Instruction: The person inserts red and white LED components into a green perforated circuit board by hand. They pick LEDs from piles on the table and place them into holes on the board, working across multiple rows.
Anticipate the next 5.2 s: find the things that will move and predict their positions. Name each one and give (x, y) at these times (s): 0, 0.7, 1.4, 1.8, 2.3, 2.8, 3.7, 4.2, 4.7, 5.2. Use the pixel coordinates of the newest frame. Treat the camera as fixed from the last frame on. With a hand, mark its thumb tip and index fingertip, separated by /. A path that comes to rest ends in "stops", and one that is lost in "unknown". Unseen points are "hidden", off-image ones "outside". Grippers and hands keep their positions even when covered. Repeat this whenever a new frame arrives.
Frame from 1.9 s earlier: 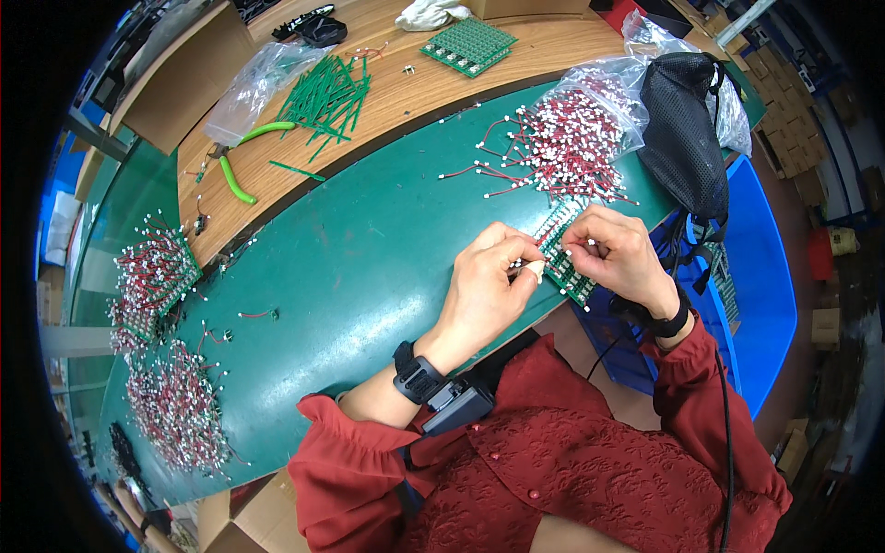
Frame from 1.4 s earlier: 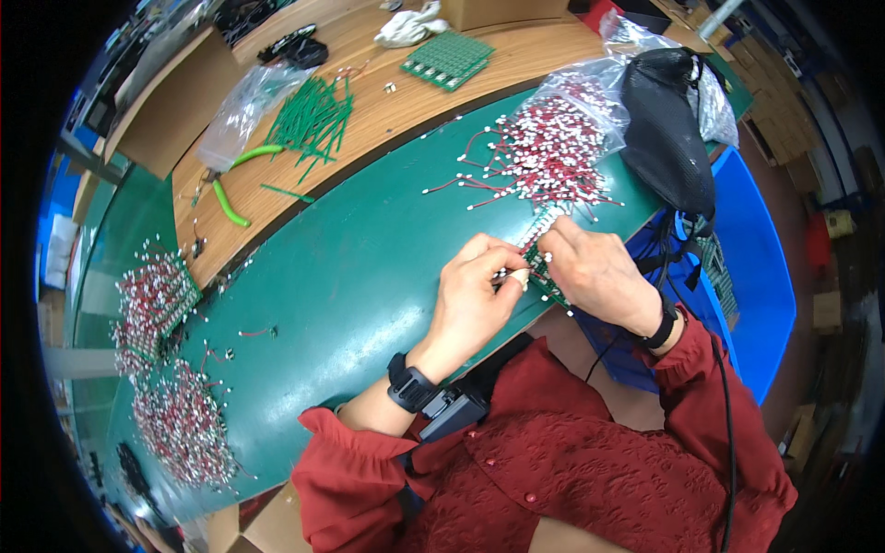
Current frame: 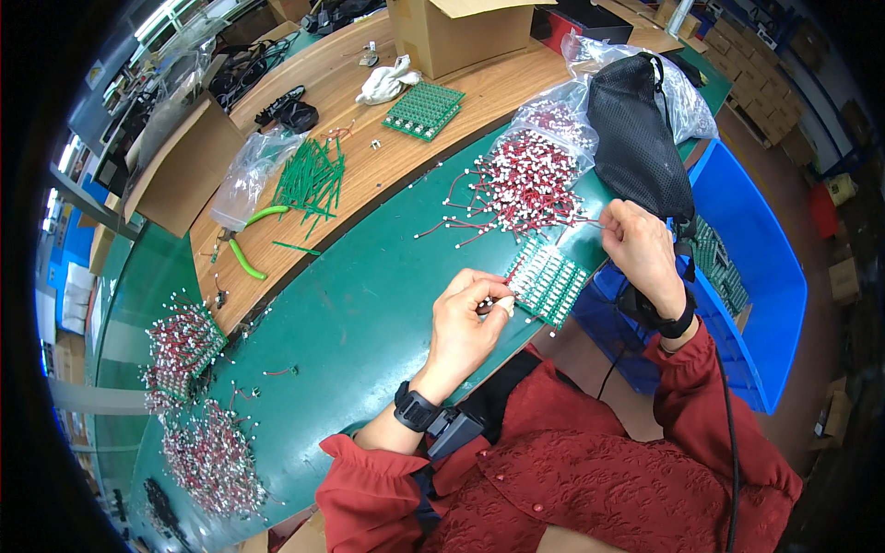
red wire with white connectors: (592, 221) (589, 218) (587, 233) (577, 250) (557, 266) (548, 271) hidden hidden hidden hidden
red wire with white connectors: hidden hidden hidden hidden hidden (584, 232) (583, 234) (600, 256) (596, 234) (576, 247)
left hand: (506, 303)/(509, 294) (507, 306)/(513, 295) (508, 306)/(514, 295) (511, 308)/(517, 295) (512, 308)/(518, 297) (511, 309)/(515, 297) (502, 313)/(508, 303) (505, 313)/(511, 304) (509, 311)/(515, 300) (524, 319)/(528, 308)
right hand: (609, 232)/(606, 225) (592, 213)/(589, 207) (580, 246)/(577, 238) (568, 263)/(567, 254) (552, 275)/(551, 269) (547, 277)/(546, 271) (606, 242)/(607, 234) (602, 244)/(596, 241) (584, 239)/(584, 235) (565, 259)/(567, 253)

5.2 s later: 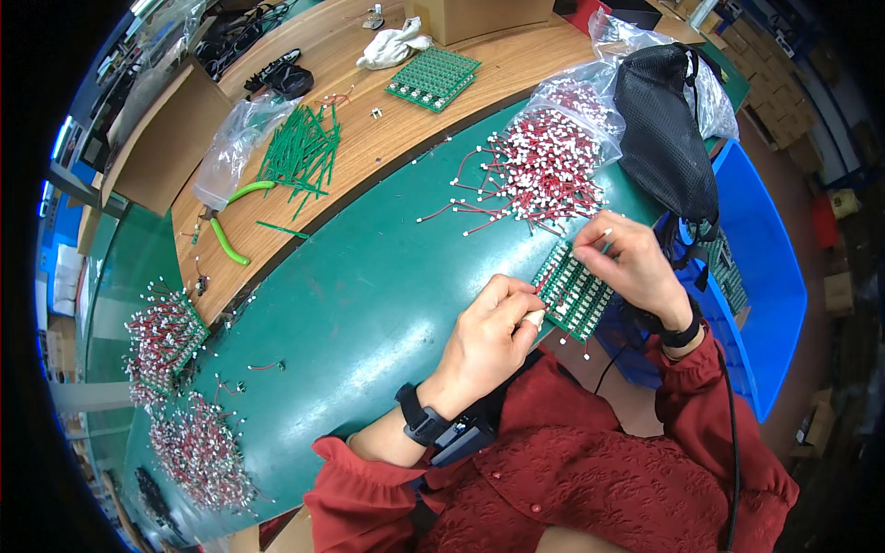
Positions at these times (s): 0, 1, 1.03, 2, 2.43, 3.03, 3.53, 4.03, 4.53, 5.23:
red wire with white connectors: (593, 242) (584, 247) (584, 246) (583, 249) (580, 247) (581, 249) (583, 266) (591, 253) stops

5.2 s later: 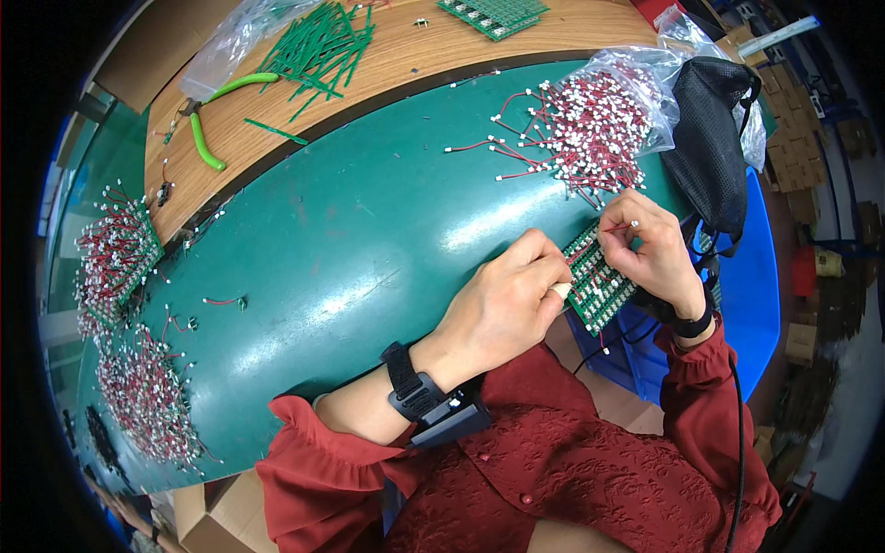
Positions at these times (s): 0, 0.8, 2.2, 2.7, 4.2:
green circuit board with white sockets: (597, 282) (597, 285) (591, 264) (598, 254) (599, 272)
red wire with white connectors: (618, 229) (613, 238) (610, 274) (581, 296) (617, 221)
left hand: (555, 292)/(563, 281) (556, 291)/(563, 282) (552, 279)/(579, 233) (565, 293)/(584, 279) (548, 291)/(564, 277)
right hand: (606, 237)/(609, 230) (612, 240)/(612, 234) (605, 307)/(601, 299) (595, 322)/(593, 308) (602, 232)/(606, 227)

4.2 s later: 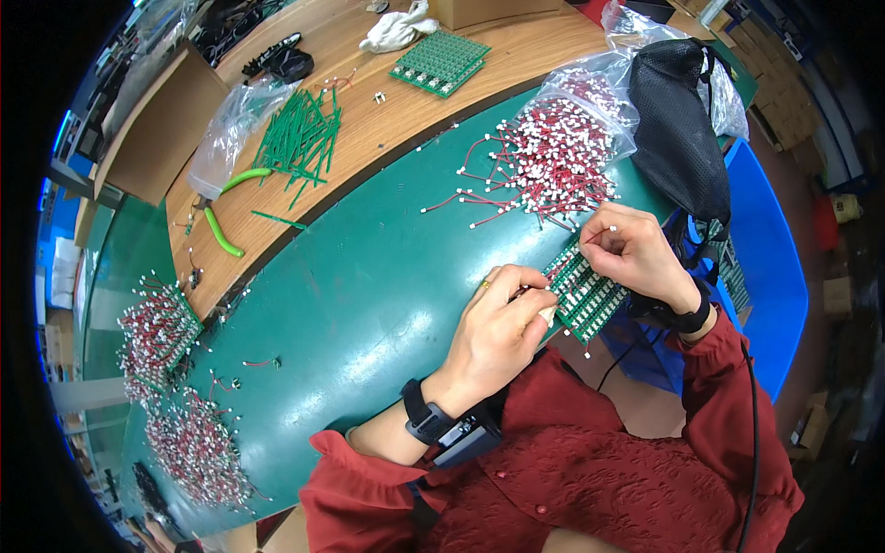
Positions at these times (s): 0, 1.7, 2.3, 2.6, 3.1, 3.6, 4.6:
red wire with white connectors: (597, 236) (564, 248) hidden hidden hidden hidden hidden
red wire with white connectors: hidden hidden hidden hidden (572, 209) (604, 216) (617, 202)
left hand: (540, 317)/(550, 301) (541, 308)/(551, 293) (525, 301)/(542, 283) (521, 310)/(534, 295) (525, 310)/(536, 295) stops
right hand: (585, 250)/(588, 244) (582, 252)/(575, 239) (584, 227)/(581, 231) (616, 229)/(609, 221) (574, 223)/(580, 219) (618, 226)/(619, 222) (610, 209)/(605, 210)

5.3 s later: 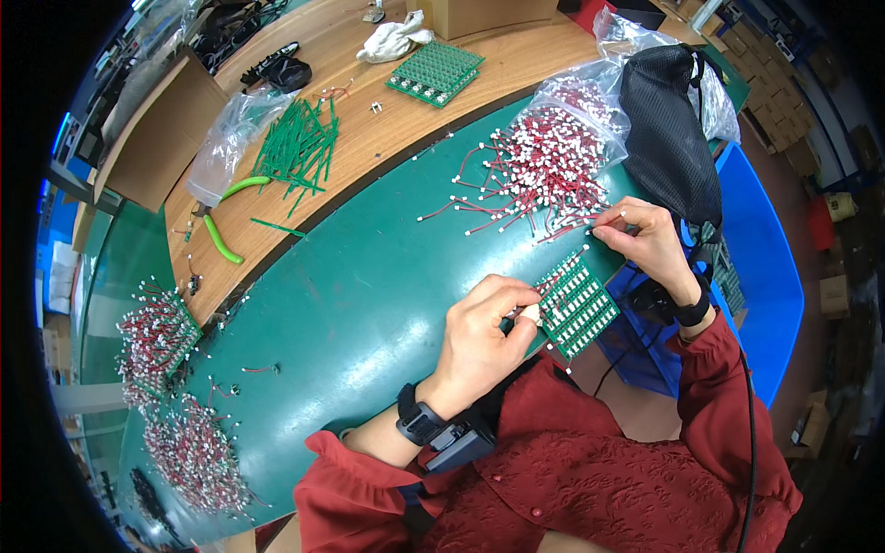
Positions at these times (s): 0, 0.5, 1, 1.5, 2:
red wire with white connectors: (606, 221) (612, 231) (597, 248) stops
right hand: (598, 231)/(599, 226) (599, 243)/(601, 239) (582, 261)/(586, 251) stops

